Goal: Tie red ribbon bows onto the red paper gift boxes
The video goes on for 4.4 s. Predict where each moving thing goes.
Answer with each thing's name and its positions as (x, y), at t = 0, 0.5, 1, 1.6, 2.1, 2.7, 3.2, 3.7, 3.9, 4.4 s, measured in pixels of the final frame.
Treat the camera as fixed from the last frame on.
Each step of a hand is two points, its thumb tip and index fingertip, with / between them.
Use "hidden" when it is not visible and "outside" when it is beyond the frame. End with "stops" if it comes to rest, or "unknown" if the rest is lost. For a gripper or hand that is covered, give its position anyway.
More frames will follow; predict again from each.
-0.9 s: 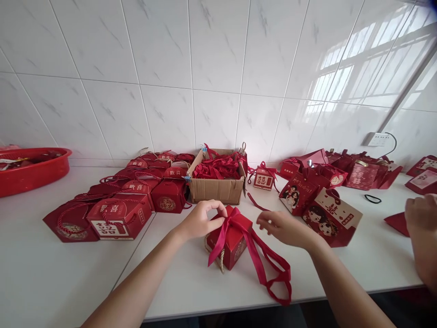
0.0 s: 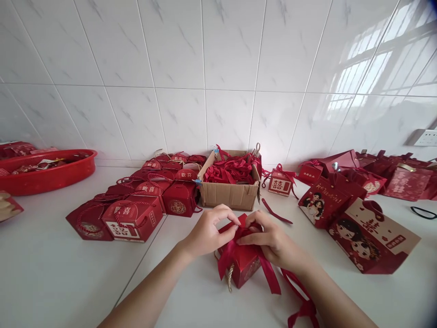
left hand: (234, 226)/(240, 228) (231, 227)/(242, 218) (230, 229)/(239, 232) (232, 233)/(237, 231) (233, 234)/(236, 235) (241, 233)/(239, 238) (241, 225)/(238, 235) (232, 229)/(234, 233) (235, 231)/(235, 233) (247, 228)/(234, 234)
right hand: (251, 236)/(234, 245) (251, 235)/(237, 249) (253, 236)/(237, 251) (250, 237)/(236, 250) (249, 239)/(239, 250) (252, 236)/(241, 253) stops

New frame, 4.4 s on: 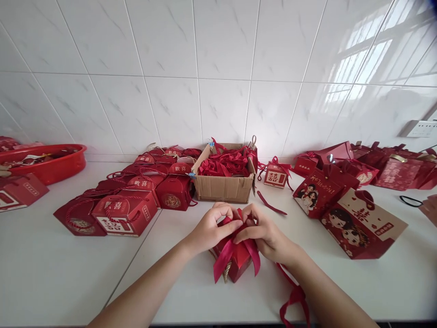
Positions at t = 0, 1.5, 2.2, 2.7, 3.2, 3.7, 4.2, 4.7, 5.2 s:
red gift box with ribbon bow and gold cord handles: (234, 250) (237, 250) (238, 249) (238, 250) (239, 253) (239, 252) (239, 253) (238, 254) (231, 261)
left hand: (241, 220)/(228, 226) (244, 230)/(233, 231) (244, 227)/(226, 231) (244, 228)/(232, 232) (245, 231)/(218, 229) (246, 239)/(239, 228) (243, 234)/(218, 232) (244, 240)/(232, 232) (228, 225)/(226, 234)
right hand: (247, 230)/(235, 247) (250, 221)/(256, 227) (251, 218)/(260, 226) (252, 218)/(258, 227) (254, 219)/(260, 226) (256, 220)/(263, 226) (256, 225)/(264, 231) (255, 226)/(261, 233) (228, 277)/(220, 254)

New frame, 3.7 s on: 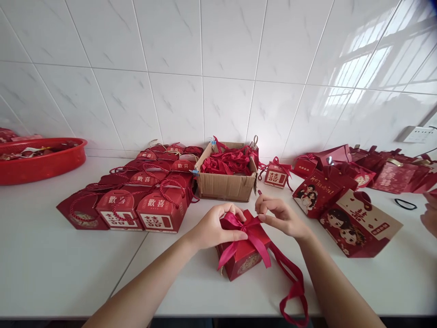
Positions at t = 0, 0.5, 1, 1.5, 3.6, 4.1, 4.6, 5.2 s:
red gift box with ribbon bow and gold cord handles: (242, 247) (242, 248) (241, 248) (236, 252) (239, 240) (238, 239) (233, 226) (280, 188)
left hand: (249, 235)/(242, 224) (246, 230)/(222, 227) (247, 235)/(235, 228) (232, 221)/(230, 229) (232, 226)/(243, 206) (233, 230)/(242, 200) (231, 210)/(232, 190) (249, 245)/(248, 202)
right hand: (259, 216)/(265, 223) (258, 221)/(266, 227) (258, 222)/(263, 229) (232, 269)/(225, 247) unknown

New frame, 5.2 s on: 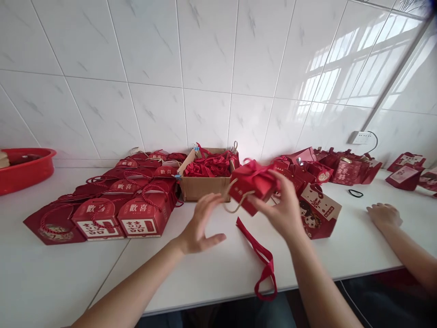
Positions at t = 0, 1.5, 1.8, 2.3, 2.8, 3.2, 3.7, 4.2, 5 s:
long red satin ribbon: (264, 260) (264, 260) (229, 214) (219, 218) (229, 228) (251, 223) (256, 225) (258, 222) (225, 160)
red gift box with red cord handles: (144, 215) (144, 215) (144, 215) (144, 215) (144, 215) (152, 220) (198, 231) (207, 231) (202, 215)
left hand: (226, 237)/(225, 201) (220, 227)/(219, 217) (221, 227)/(214, 222) (214, 219)/(215, 223) (199, 218)/(197, 206) (152, 215)/(147, 206) (181, 212)/(178, 201) (214, 254)/(213, 245) (229, 154)/(231, 174)
right hand: (250, 198)/(266, 173) (248, 204)/(250, 195) (249, 205)/(249, 198) (229, 228)/(228, 232) (252, 199)/(253, 206) (266, 189)/(265, 197) (263, 191)/(261, 196) (264, 190)/(261, 197) (225, 162)/(236, 179)

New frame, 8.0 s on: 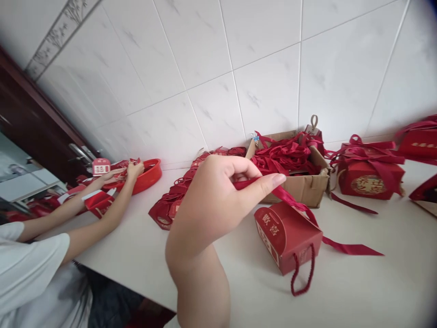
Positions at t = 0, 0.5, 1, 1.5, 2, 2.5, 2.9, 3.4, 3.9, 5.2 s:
long red satin ribbon: (297, 205) (297, 211) (334, 191) (329, 174) (360, 217) (345, 239) (341, 254) (339, 255) (337, 255) (338, 260)
left hand: (284, 177)/(267, 199) (286, 176)/(270, 202) (332, 159)/(319, 194) (305, 179)/(279, 200) (317, 192)/(294, 206) (322, 187)/(299, 204) (283, 191)/(274, 199) (289, 209)/(286, 211) (290, 212)/(291, 203) (290, 203)/(286, 209)

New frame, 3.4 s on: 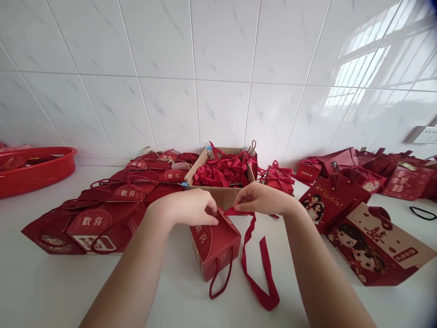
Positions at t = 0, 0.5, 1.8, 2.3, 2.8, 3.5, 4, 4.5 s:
long red satin ribbon: (246, 260) (244, 261) (246, 264) (245, 265) (245, 263) (242, 259) (276, 212) (248, 251)
red gift box with red cord handles: (215, 244) (214, 245) (214, 242) (214, 243) (215, 243) (216, 242) (225, 244) (224, 245)
left hand: (218, 222)/(216, 224) (218, 225)/(222, 216) (220, 217)/(215, 222) (227, 221)/(222, 223) (223, 215)/(217, 222) (213, 222)/(194, 226) (211, 221)/(207, 213) (205, 215)/(202, 208)
right hand: (240, 210)/(237, 215) (240, 210)/(240, 215) (238, 213)/(237, 217) (235, 213)/(234, 216) (234, 212)/(232, 214) (238, 196)/(238, 197) (336, 143)/(324, 151) (224, 213)/(231, 220)

